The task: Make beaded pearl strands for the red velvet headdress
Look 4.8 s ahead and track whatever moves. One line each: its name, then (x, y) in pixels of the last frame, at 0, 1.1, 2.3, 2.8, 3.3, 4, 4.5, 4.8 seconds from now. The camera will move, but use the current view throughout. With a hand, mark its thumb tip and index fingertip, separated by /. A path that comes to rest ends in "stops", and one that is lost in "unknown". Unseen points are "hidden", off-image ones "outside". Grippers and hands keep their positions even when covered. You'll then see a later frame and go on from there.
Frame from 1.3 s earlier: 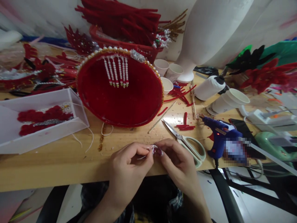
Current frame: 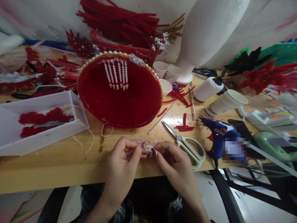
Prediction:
white thread with beads: (148, 148) (147, 151) (156, 151) (155, 151) (158, 153) (155, 148) (151, 146) (151, 147)
left hand: (142, 143)/(139, 148) (134, 132)/(127, 143) (150, 150)/(156, 153) (150, 150)/(153, 156) (148, 152)/(156, 159) (147, 148)/(153, 153) (143, 147)/(150, 152) (142, 147)/(150, 152)
right hand: (154, 151)/(152, 152) (155, 152)/(155, 155) (160, 149)/(160, 153) (161, 151)/(159, 152) (162, 147)/(160, 155) (169, 146)/(157, 149) (158, 151)/(151, 148) (156, 150)/(148, 146)

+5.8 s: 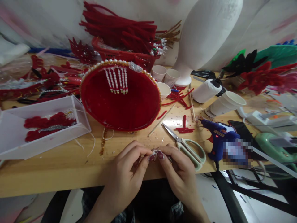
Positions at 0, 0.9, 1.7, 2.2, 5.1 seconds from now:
white thread with beads: (155, 152) (150, 162) (147, 165) (149, 163) (148, 149)
left hand: (146, 153)/(153, 159) (146, 157)/(139, 167) (148, 167)/(147, 162) (146, 164)/(149, 167) (150, 154)/(146, 154)
right hand: (158, 153)/(150, 154) (156, 163)/(151, 167) (155, 165)/(157, 175) (153, 163)/(153, 171) (155, 147)/(152, 155)

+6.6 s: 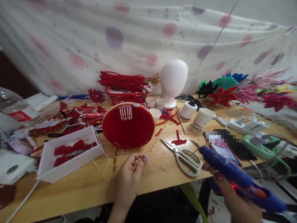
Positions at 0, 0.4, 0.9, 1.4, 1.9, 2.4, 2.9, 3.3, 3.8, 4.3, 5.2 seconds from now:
white thread with beads: (146, 156) (148, 156) (150, 157) (150, 157) (149, 157) (150, 158) (149, 158) (150, 159) (151, 160) (151, 159) (157, 166)
blue hot glue gun: (234, 175) (180, 172) (178, 171) (178, 171) (176, 172) (177, 173) (177, 174) (180, 174) (185, 172) (181, 171) (186, 155)
left hand: (145, 156)/(145, 159) (147, 158)/(148, 159) (148, 159)/(151, 161) (148, 159)/(150, 161) (148, 159)/(150, 161) (149, 159)/(151, 162) (148, 159)/(151, 162) (149, 160)/(151, 162) (149, 160)/(150, 163) (149, 162)/(150, 165) (152, 167)/(157, 168)
right hand: (208, 167)/(206, 167) (169, 173)/(176, 179) (168, 173)/(176, 178) (168, 172)/(176, 177) (166, 176)/(173, 178) (167, 174)/(174, 178) (167, 177)/(173, 179) (170, 177)/(174, 180) (178, 175)/(176, 180) (171, 175)/(179, 182) (168, 159)/(171, 157)

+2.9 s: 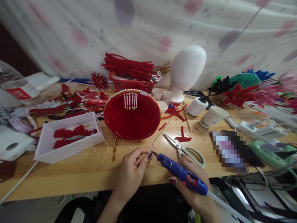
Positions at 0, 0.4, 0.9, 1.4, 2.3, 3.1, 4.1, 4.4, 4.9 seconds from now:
white thread with beads: (151, 152) (152, 153) (152, 154) (153, 154) (158, 161) (157, 158) (159, 157) stops
blue hot glue gun: (181, 173) (185, 174) (192, 173) (186, 172) (194, 155) (201, 172) (200, 186) (200, 186) (197, 183)
left hand: (150, 153)/(152, 156) (150, 154)/(152, 156) (150, 154)/(151, 157) (150, 156)/(151, 159) (153, 162)/(158, 163) (149, 160)/(155, 157) (156, 164)/(160, 166) (160, 167)/(165, 167) (162, 166)/(166, 167)
right hand: (168, 174)/(174, 176) (171, 175)/(175, 177) (181, 174)/(177, 178) (174, 173)/(180, 180) (171, 156)/(174, 154) (173, 161)/(180, 166) (176, 168)/(183, 178) stops

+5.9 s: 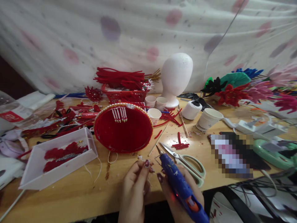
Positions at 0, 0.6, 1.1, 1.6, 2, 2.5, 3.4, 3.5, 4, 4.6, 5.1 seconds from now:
white thread with beads: (141, 159) (139, 156) (142, 161) (144, 162) (145, 162) (145, 162) (144, 162) (144, 163) (145, 163) (146, 162) (147, 165)
blue hot glue gun: (180, 186) (184, 189) (173, 191) (171, 189) (171, 190) (171, 189) (172, 191) (172, 191) (213, 152) (200, 146) (200, 146)
left hand: (153, 160)/(150, 167) (141, 163)/(141, 168) (141, 168)/(144, 172) (142, 170)/(146, 174) (141, 170)/(146, 174) (141, 171)/(146, 175) (141, 171)/(146, 174) (141, 171)/(146, 174) (143, 171)/(145, 175) (145, 169)/(146, 175) (148, 172)/(148, 181)
right hand: (163, 172)/(166, 178) (166, 183)/(170, 187) (160, 197)/(171, 192) (158, 187)/(170, 191) (158, 186)/(170, 191) (156, 186)/(171, 191) (158, 192)/(171, 194) (158, 192)/(171, 194) (198, 145)/(202, 155) (177, 172)/(182, 182) (155, 171)/(149, 166)

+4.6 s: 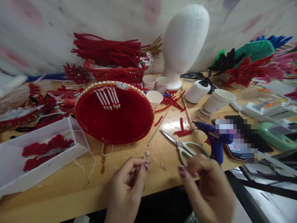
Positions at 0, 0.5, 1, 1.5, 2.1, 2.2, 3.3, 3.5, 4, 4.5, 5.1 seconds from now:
white thread with beads: (147, 155) (149, 160) (152, 159) (148, 160) (147, 160) (146, 160) (147, 160) (146, 159) (151, 164) (154, 168) (149, 162)
left hand: (147, 163)/(147, 169) (149, 169)/(150, 178) (153, 168)/(151, 177) (150, 164)/(148, 175) (147, 165)/(145, 177) (146, 165)/(145, 176) (149, 165)/(146, 175) (147, 165)/(145, 175) (151, 170)/(147, 180) (147, 169)/(150, 180) (141, 158)/(148, 161)
right hand: (185, 167)/(191, 179) (158, 166)/(152, 162) (158, 166)/(151, 164) (155, 164)/(150, 166) (154, 163)/(148, 166) (154, 164)/(147, 166) (159, 158)/(152, 158) (161, 157)/(153, 156) (158, 158)/(155, 159) (157, 158)/(157, 165) (153, 162)/(150, 160)

